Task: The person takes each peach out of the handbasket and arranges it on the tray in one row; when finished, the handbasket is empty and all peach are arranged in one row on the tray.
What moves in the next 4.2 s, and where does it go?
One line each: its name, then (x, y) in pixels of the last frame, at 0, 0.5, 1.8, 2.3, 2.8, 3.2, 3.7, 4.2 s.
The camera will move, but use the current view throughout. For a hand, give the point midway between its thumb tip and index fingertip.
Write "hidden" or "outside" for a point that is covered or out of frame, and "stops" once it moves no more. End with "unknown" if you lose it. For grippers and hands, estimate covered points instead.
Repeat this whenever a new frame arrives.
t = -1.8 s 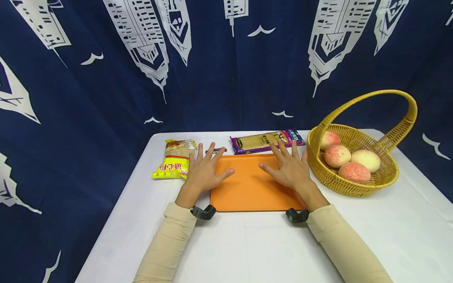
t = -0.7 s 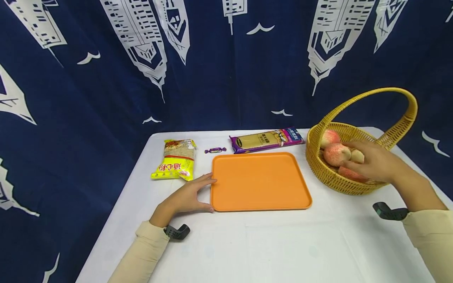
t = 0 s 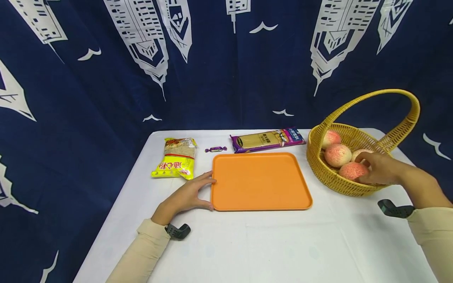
pink peach: (355, 172) (354, 172) (358, 162) (355, 149) (316, 142) (280, 139) (249, 152) (232, 160)
right hand: (360, 173) (359, 173) (363, 161) (362, 150) (322, 143) (287, 140) (255, 150) (236, 159)

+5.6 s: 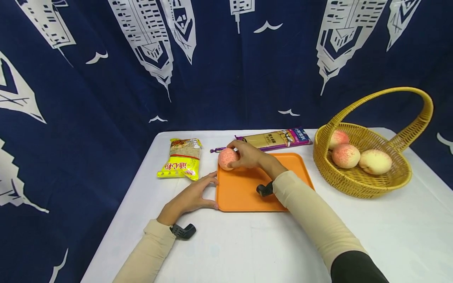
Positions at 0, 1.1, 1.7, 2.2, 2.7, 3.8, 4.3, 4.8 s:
pink and cream peach: (338, 141) (338, 141) (338, 141) (340, 139) (340, 140) (337, 140) (344, 136) (364, 136)
right hand: (232, 157) (309, 147) (353, 135) (343, 138) (343, 140) (334, 142) (345, 134) (366, 134)

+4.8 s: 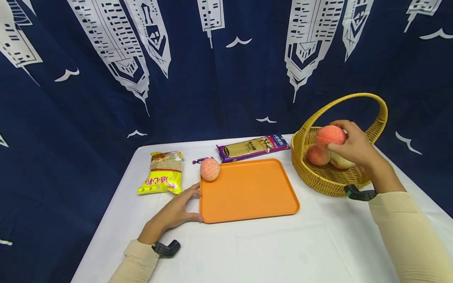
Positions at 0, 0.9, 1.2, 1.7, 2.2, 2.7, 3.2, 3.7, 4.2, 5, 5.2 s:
pink and cream peach: (331, 138) (283, 145) (262, 146) (242, 159) (234, 167) (230, 166) stops
right hand: (334, 136) (288, 145) (265, 144) (245, 157) (238, 162) (234, 164) (233, 166) (232, 167) (233, 165) (297, 173) (318, 160)

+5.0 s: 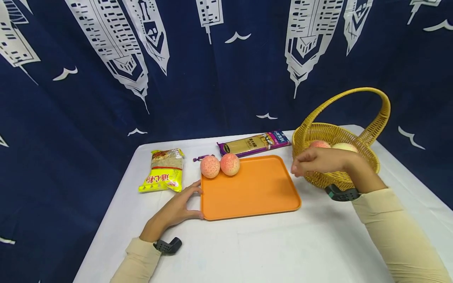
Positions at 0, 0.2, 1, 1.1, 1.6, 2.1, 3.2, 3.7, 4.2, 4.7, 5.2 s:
pink and cream peach: (319, 149) (319, 149) (315, 147) (316, 146) (315, 146) (315, 147) (324, 143) (317, 148) (285, 156) (259, 156) (254, 161)
right hand: (298, 170) (319, 156) (321, 146) (320, 144) (318, 146) (318, 149) (327, 143) (320, 148) (290, 155) (262, 156) (257, 159)

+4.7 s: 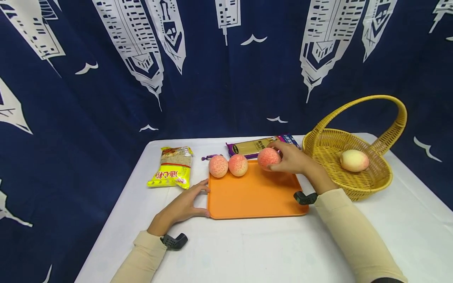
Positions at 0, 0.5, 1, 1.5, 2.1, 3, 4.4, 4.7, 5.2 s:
pink and cream peach: (269, 159) (263, 164) stops
pale yellow peach with pink blush: (355, 160) (355, 160) (355, 160) (355, 160) (355, 160) (355, 160) (342, 158) (337, 160) (338, 159)
right hand: (272, 158) (266, 161) (267, 162) (266, 162) (265, 163) (276, 154) (347, 152) (343, 156) (340, 158)

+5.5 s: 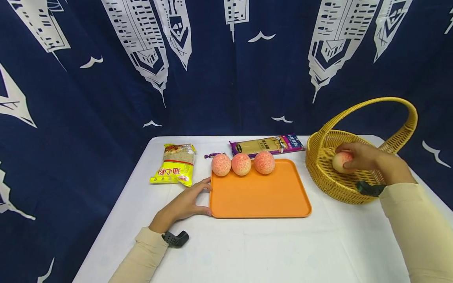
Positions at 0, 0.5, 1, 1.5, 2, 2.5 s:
pale yellow peach with pink blush: (345, 162) (353, 153) (332, 150) (299, 159) (286, 164) (285, 164)
right hand: (344, 160) (354, 153) (334, 155) (300, 161) (287, 163) (286, 162)

